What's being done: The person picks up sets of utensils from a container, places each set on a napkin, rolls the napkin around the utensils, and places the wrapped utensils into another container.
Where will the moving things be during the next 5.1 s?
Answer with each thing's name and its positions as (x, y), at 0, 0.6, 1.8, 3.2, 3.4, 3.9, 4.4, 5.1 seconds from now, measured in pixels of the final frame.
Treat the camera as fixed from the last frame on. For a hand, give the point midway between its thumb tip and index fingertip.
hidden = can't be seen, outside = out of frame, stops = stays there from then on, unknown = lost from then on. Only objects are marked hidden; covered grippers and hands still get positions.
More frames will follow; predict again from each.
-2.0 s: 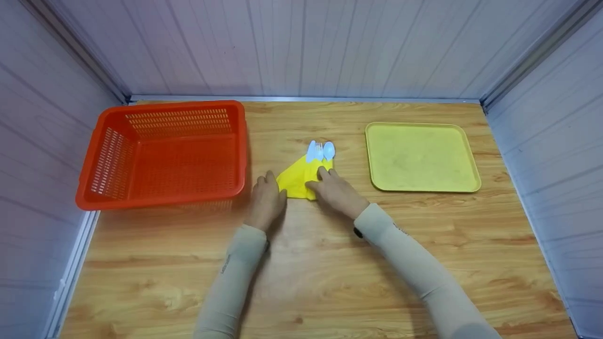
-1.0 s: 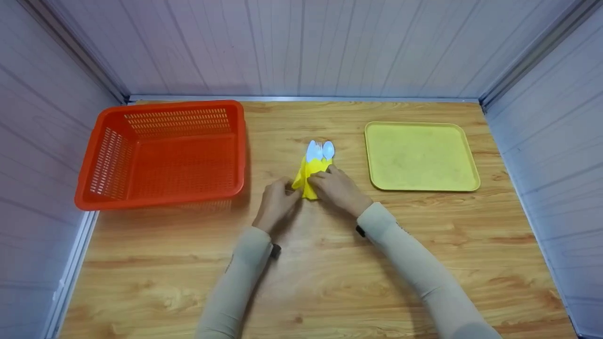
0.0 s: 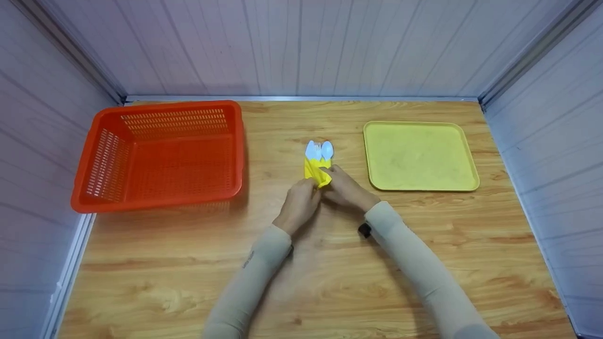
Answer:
yellow napkin with plastic utensils: (318, 170) (318, 171) (319, 171) (324, 170) (324, 171) (319, 172) (319, 182) (318, 189)
left hand: (316, 188) (320, 192) (316, 189) (317, 177) (315, 176) (315, 182) (315, 195) (316, 201)
right hand: (313, 179) (323, 173) (330, 187) (332, 188) (330, 189) (327, 192) (331, 204) (332, 211)

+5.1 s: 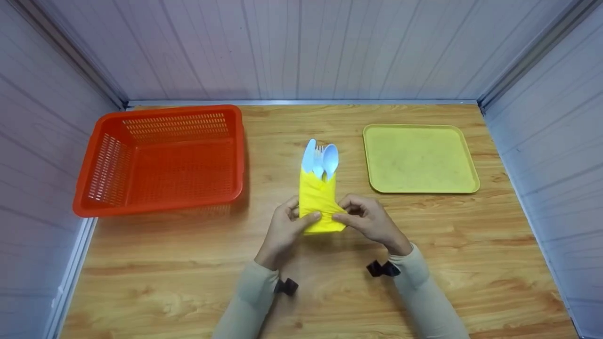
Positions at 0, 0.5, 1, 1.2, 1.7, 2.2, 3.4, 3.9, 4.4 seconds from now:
yellow napkin with plastic utensils: (318, 192) (315, 188) (309, 184) (311, 183) (312, 182) (317, 182) (318, 186) stops
right hand: (332, 214) (335, 208) (325, 198) (323, 197) (323, 197) (322, 201) (327, 207) stops

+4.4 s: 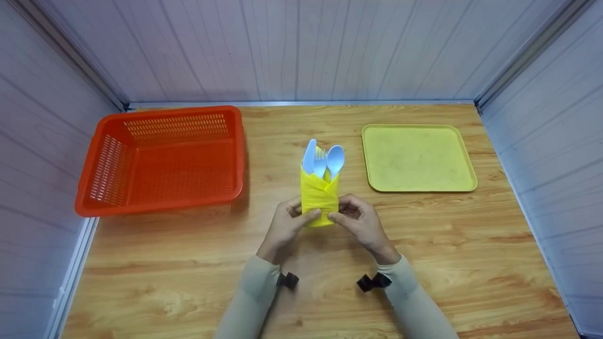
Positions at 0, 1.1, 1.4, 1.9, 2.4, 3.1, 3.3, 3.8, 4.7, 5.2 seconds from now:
yellow napkin with plastic utensils: (320, 187) (327, 183) (325, 182) (323, 184) (302, 167) (215, 143) (214, 148) (216, 162) (220, 167) (220, 166)
left hand: (318, 202) (324, 196) (325, 197) (322, 198) (300, 184) (216, 156) (213, 160) (210, 172) (211, 174) (217, 181)
right hand: (328, 208) (335, 205) (333, 206) (331, 206) (338, 202) (341, 204) stops

